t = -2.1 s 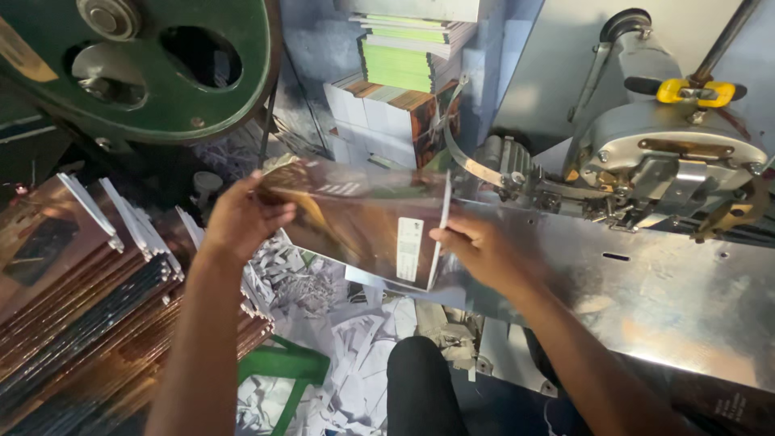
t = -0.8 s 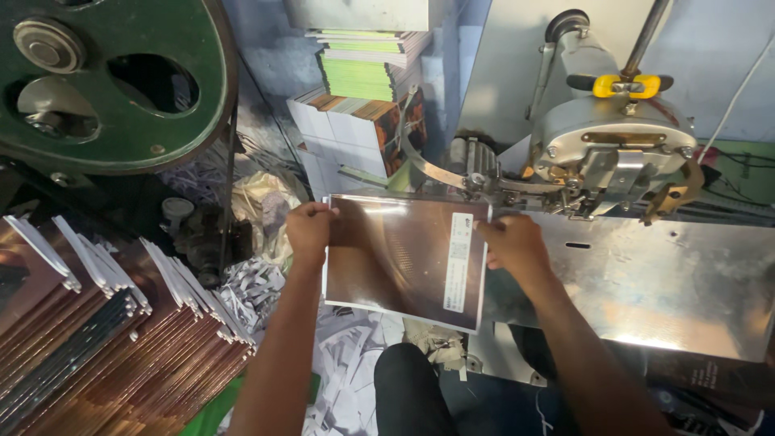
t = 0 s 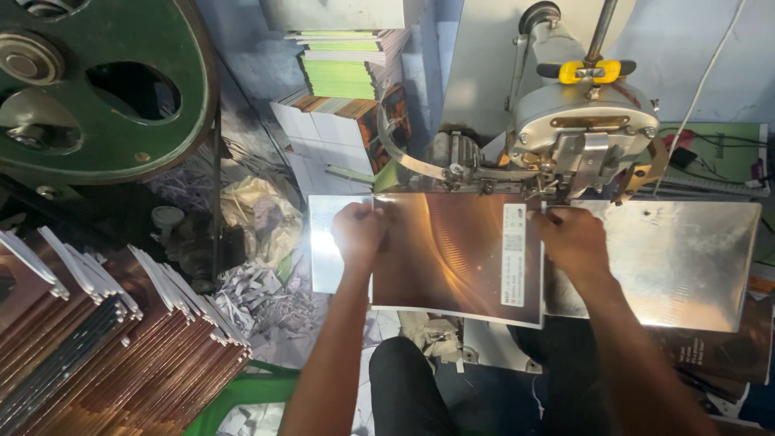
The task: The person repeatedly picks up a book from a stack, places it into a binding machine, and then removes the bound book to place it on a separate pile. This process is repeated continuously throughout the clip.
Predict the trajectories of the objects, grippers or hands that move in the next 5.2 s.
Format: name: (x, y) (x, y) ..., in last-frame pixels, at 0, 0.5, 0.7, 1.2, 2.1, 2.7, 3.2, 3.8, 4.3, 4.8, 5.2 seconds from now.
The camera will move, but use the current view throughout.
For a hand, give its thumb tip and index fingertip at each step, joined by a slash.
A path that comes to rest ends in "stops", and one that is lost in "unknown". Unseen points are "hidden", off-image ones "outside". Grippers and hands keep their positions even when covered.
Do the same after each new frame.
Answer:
brown glossy notebook: (458, 257) (496, 256) (505, 258) (507, 261) (563, 266) (599, 272) (620, 274) (636, 278) (685, 273) outside outside
left hand: (376, 211)/(370, 209) (415, 211)/(406, 207) (423, 211)/(416, 209) (424, 220)/(418, 206) (473, 234)/(479, 213) (514, 219)/(512, 225) (534, 239)/(537, 220) (539, 242)/(543, 220) (540, 255)/(540, 233) (535, 261)/(534, 235) (544, 263)/(542, 236)
right hand: (534, 216)/(540, 224) (580, 223)/(611, 191) (590, 232)/(592, 198) (587, 236)/(591, 199) (646, 242)/(659, 212) (579, 238)/(585, 203) (598, 241)/(607, 203) (612, 242)/(620, 216) (680, 248)/(667, 206) outside outside

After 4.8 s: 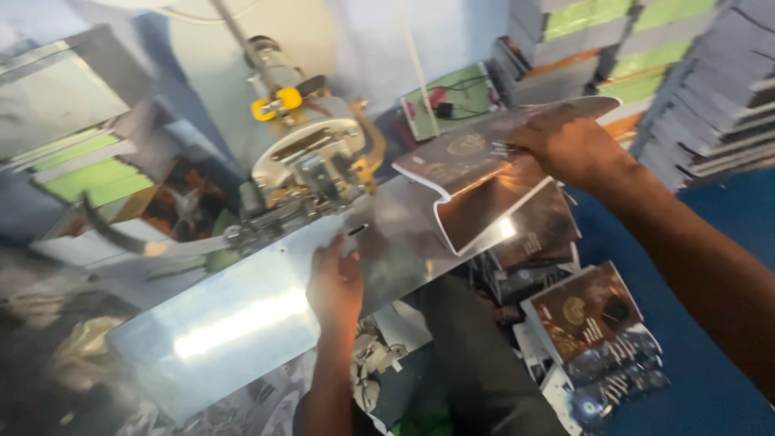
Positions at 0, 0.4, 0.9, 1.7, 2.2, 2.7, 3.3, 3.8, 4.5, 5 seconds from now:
brown glossy notebook: (496, 170) (602, 170) (622, 274) (583, 317) (583, 317) (583, 317) (583, 317) hidden hidden hidden
left hand: (355, 256)/(341, 236) (360, 255)/(346, 235) (364, 254)/(346, 235) (361, 258)/(341, 234) (351, 272)/(333, 248) (302, 307)/(290, 304) (206, 362)/(184, 357) outside outside outside
right hand: (530, 150)/(517, 140) (631, 185)/(613, 168) (652, 302)/(628, 281) (572, 201)/(564, 171) (430, 226)/(417, 202) (330, 267)/(310, 251) (232, 294)/(201, 266) (220, 301)/(204, 272) (223, 299)/(206, 270) (208, 306)/(187, 272)

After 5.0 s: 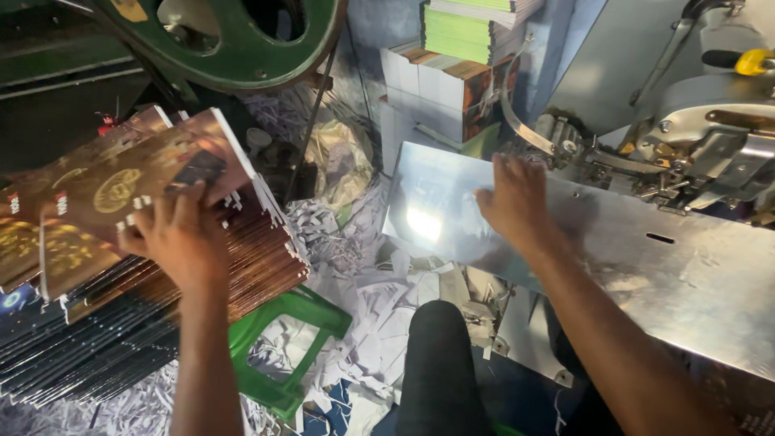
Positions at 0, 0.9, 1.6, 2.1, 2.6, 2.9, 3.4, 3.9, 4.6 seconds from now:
brown glossy notebook: (143, 196) (234, 220) (402, 206) (438, 205) (437, 198) (423, 201) (380, 193) (404, 174) (458, 205)
left hand: (199, 204)/(199, 193) (295, 272)/(304, 250) (348, 181)/(330, 153) (378, 184)/(355, 162) (352, 226)/(358, 220) (362, 249)/(357, 228) (335, 252)/(328, 224) (307, 188)/(319, 174) (376, 142)/(377, 141)
right hand: (477, 192)/(494, 156) (325, 219)/(320, 209) (472, 221)/(460, 205) (503, 227)/(491, 208) (509, 224)/(501, 204) (498, 226)/(488, 209) (483, 270)/(475, 234) (475, 247)/(467, 239) (533, 196)/(521, 192)

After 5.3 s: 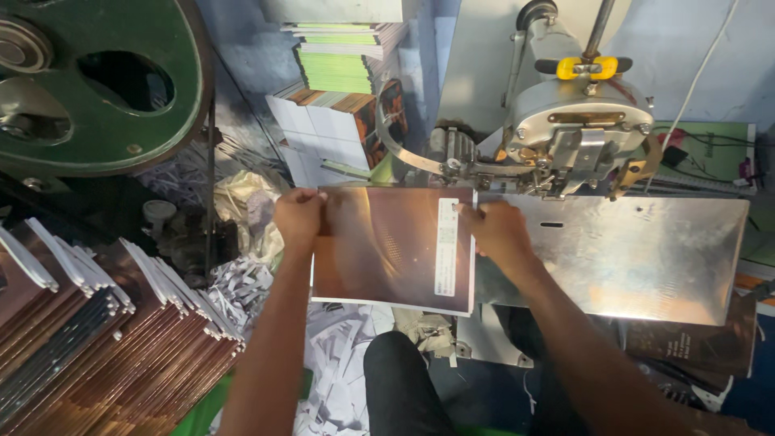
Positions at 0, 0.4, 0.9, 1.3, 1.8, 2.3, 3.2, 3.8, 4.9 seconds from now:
brown glossy notebook: (394, 248) (425, 250) (461, 252) (487, 255) (494, 257) (511, 258) (554, 266) (597, 264) (631, 272)
left hand: (322, 195)/(315, 193) (350, 197)/(342, 196) (382, 198)/(373, 198) (408, 199)/(399, 199) (415, 201)/(406, 204) (426, 214)/(426, 197) (460, 223)/(464, 201) (498, 238)/(504, 214) (521, 247)/(524, 221)
right hand: (459, 209)/(471, 233) (492, 212)/(511, 226) (532, 214)/(544, 225) (558, 220)/(589, 192) (569, 228)/(579, 195) (582, 230)/(592, 199) (627, 236)/(637, 205) (563, 227)/(578, 199) (589, 234)/(603, 211)

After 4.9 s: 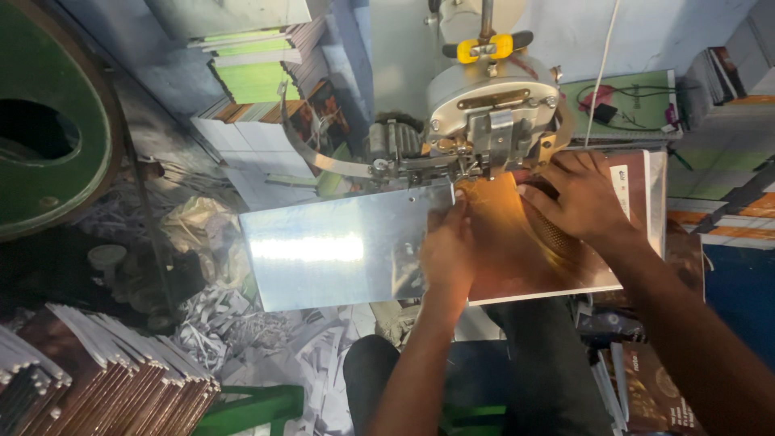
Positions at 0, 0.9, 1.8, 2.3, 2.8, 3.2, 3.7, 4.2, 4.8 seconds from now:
brown glossy notebook: (555, 230) (625, 215) outside outside (711, 383) stops
left hand: (465, 221)/(464, 195) (474, 234)/(458, 202) (478, 243)/(462, 204) (479, 244)/(459, 202) (476, 246)/(457, 205) (473, 244)/(458, 202) (458, 241)/(449, 237) (421, 248)/(423, 239) (341, 274)/(334, 257)
right hand: (525, 196)/(536, 170) (625, 181)/(614, 155) outside outside (757, 408)/(758, 370) (768, 286)/outside (624, 234)/(639, 187) (490, 235)/(486, 200) (377, 223)/(364, 189)

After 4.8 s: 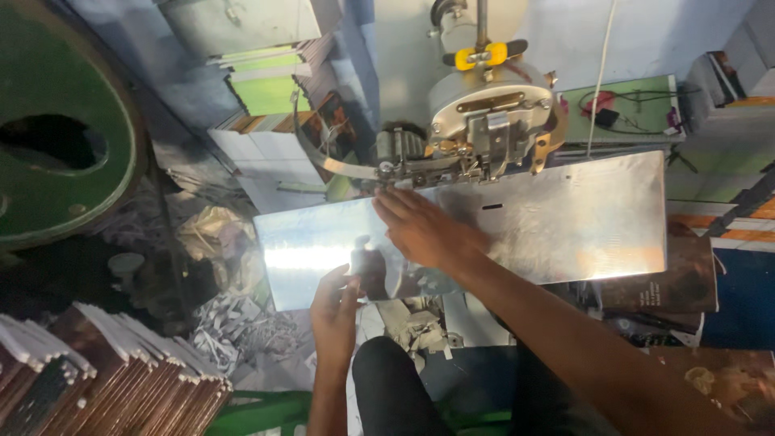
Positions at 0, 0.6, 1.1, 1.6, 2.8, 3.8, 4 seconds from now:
brown glossy notebook: hidden outside outside outside outside (201, 337) (243, 312)
left hand: (355, 283)/(349, 266) (294, 307)/(290, 297) (47, 404)/outside (18, 409)/outside (103, 394)/(99, 376) (171, 316)/(144, 285) (199, 298)/(173, 272)
right hand: (390, 233)/(377, 200) (369, 234)/(364, 194) (369, 234)/(363, 195) (369, 232)/(363, 192) (166, 311)/(170, 324) (337, 284)/(324, 272) (359, 278)/(345, 263)

